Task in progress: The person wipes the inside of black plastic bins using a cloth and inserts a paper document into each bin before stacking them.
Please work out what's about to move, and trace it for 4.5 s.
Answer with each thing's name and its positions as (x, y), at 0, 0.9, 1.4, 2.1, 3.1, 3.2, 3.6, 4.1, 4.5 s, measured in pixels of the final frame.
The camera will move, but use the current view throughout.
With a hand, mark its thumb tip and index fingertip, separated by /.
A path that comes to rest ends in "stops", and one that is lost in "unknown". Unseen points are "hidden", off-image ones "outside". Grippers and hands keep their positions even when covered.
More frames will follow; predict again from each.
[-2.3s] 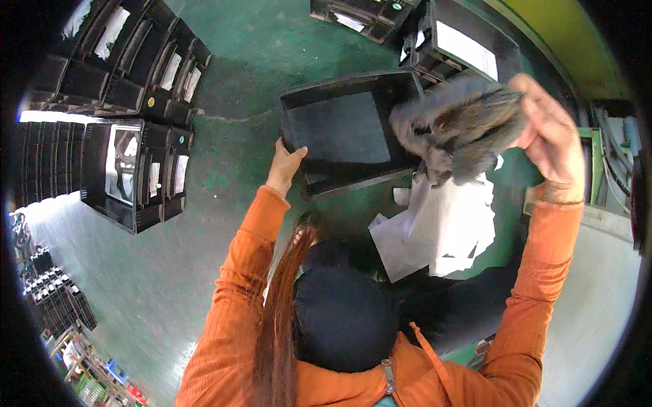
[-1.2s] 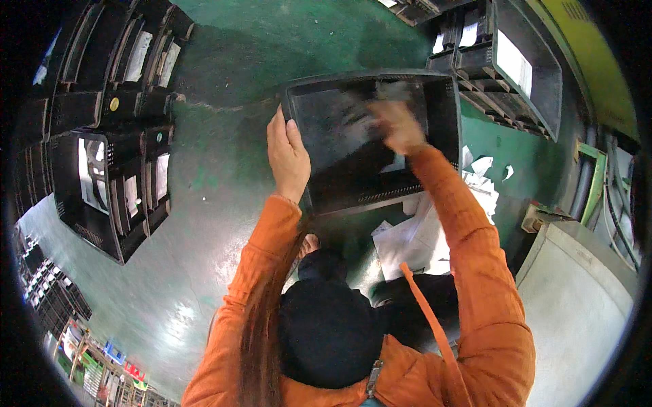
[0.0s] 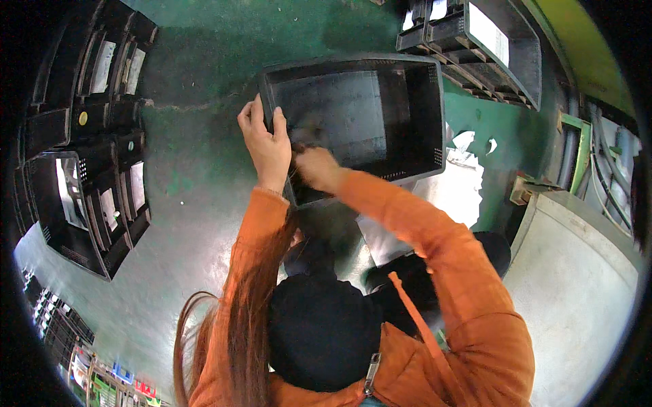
black plastic bin: (354, 127) (357, 123) (359, 124) (353, 124) (365, 113) (364, 117) (360, 124) (344, 113) (356, 117)
gray cloth: (304, 142) (306, 112) (281, 86) (443, 118) (272, 81) (279, 49) (307, 115) (340, 139) (500, 220)
left hand: (278, 110)/(259, 93) (278, 105)/(267, 92) (283, 118)/(267, 94) (279, 121)/(257, 90) (243, 112)/(271, 95) (258, 105)/(272, 90) (289, 111)/(269, 97) (279, 105)/(258, 92) (395, 201)/(403, 198)
right hand: (320, 167)/(311, 159) (307, 133)/(299, 122) (269, 65)/(284, 58) (448, 119)/(452, 115) (264, 73)/(270, 68) (302, 32)/(315, 29) (315, 130)/(306, 107) (349, 148)/(348, 132) (500, 222)/(486, 204)

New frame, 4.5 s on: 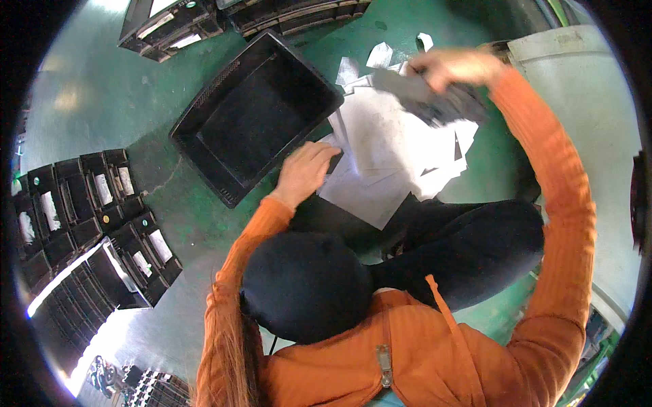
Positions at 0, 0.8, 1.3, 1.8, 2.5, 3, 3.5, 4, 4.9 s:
black plastic bin: (255, 117) (255, 117) (255, 117) (255, 117) (255, 117) (255, 117) (159, 187) (105, 305) (97, 299)
gray cloth: (433, 97) (441, 188) stops
blank white paper sheet: (387, 137) (387, 137) (375, 124) (372, 35) (256, 104) (205, 143) (152, 198) (110, 293) (98, 286)
left hand: (321, 156)/(328, 149) (387, 192)/(396, 179) (381, 211)/(390, 193) (348, 86)/(295, 32) (221, 131)/(202, 124) (208, 157)/(178, 155) (150, 247)/(122, 239) (117, 333)/(121, 334) (139, 358)/(134, 362)
right hand: (436, 99)/(414, 94) (405, 110)/(402, 104) (388, 91)/(386, 85) (373, 5)/outside (258, 123)/(238, 97) unknown

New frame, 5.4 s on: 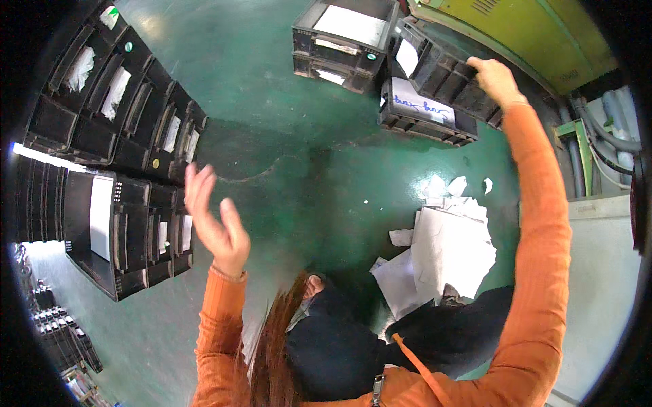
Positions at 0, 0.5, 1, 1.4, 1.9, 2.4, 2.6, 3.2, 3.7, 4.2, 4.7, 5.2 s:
gray cloth: (450, 295) (450, 295) hidden hidden hidden hidden hidden hidden (460, 316) (535, 299) (442, 280) (522, 262)
black plastic bin with label: (448, 71) (390, 165) (336, 164) (317, 143) (338, 194) (340, 198) (334, 200) (324, 144) (346, 196) (337, 133) (353, 195) (350, 196)
small white paper label: (406, 57) (380, 188) (342, 171) (480, 138) (414, 192) stops
printed paper document: hidden hidden hidden hidden (336, 197) (324, 204) (336, 191) (459, 233) stops
left hand: (229, 196)/(215, 171) (356, 140)/(347, 159) (320, 130)/(295, 145) (309, 121)/(289, 132) (330, 266)/(330, 253) (310, 267)/(312, 252) (310, 267)/(312, 253) (245, 162)/(241, 147) (281, 190)/(293, 182) (258, 174)/(256, 157) (285, 239)/(293, 215) (272, 205)/(268, 185)
right hand: (479, 78)/(474, 70) (442, 68)/(424, 51) (358, 129)/(368, 123) (493, 128)/(493, 127) (410, 153)/(408, 145) (366, 171)/(368, 168) (378, 161)/(380, 151) (475, 259)/(484, 250) (468, 301)/(467, 302) (540, 294)/(541, 296) (506, 290)/(501, 289) (540, 275)/(540, 273)

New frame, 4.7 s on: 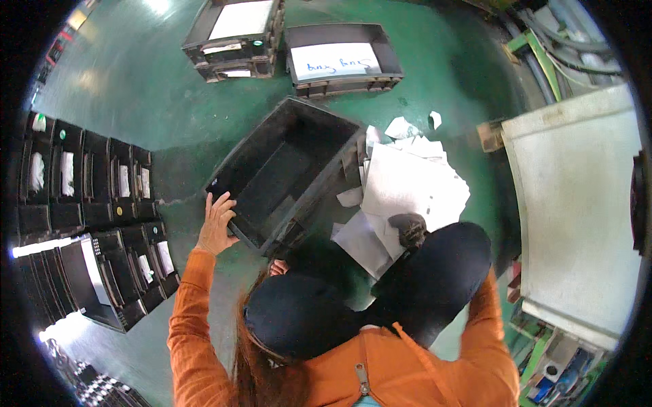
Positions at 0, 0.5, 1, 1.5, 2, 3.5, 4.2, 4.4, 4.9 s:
gray cloth: (410, 230) (487, 194) (316, 157) (249, 179) (283, 180) (300, 141) (315, 186) (283, 198) (266, 167)
black plastic bin with label: (285, 175) (284, 177) (286, 175) (285, 174) (288, 178) (288, 164) (295, 164) stops
left hand: (238, 236)/(232, 214) (219, 210)/(209, 194) (230, 195)/(217, 186) (229, 193)/(217, 185) (234, 195)/(220, 185) (236, 185)/(222, 178) (243, 181)/(227, 172) stops
right hand: (486, 222)/(481, 223) (514, 200)/(515, 198) (363, 113)/(368, 112) (256, 203)/(243, 184) (286, 180)/(282, 162) (315, 145)/(302, 123) (317, 197)/(312, 192) (290, 206)/(280, 203) (270, 174)/(265, 163)

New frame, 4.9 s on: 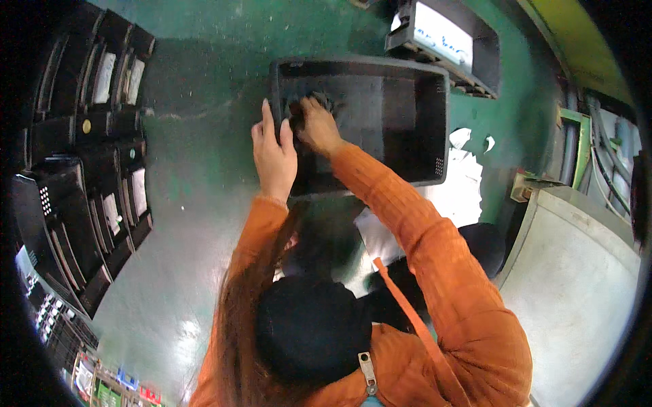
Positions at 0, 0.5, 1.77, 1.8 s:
gray cloth: (309, 110) (366, 81) (296, 164) (293, 160)
left hand: (287, 125)/(267, 102) (286, 135)/(265, 100) (254, 138)/(273, 119) (252, 140)/(273, 120)
right hand: (310, 121)/(309, 105) (296, 53)/(301, 48) (290, 200)/(294, 190) (285, 194)/(289, 183)

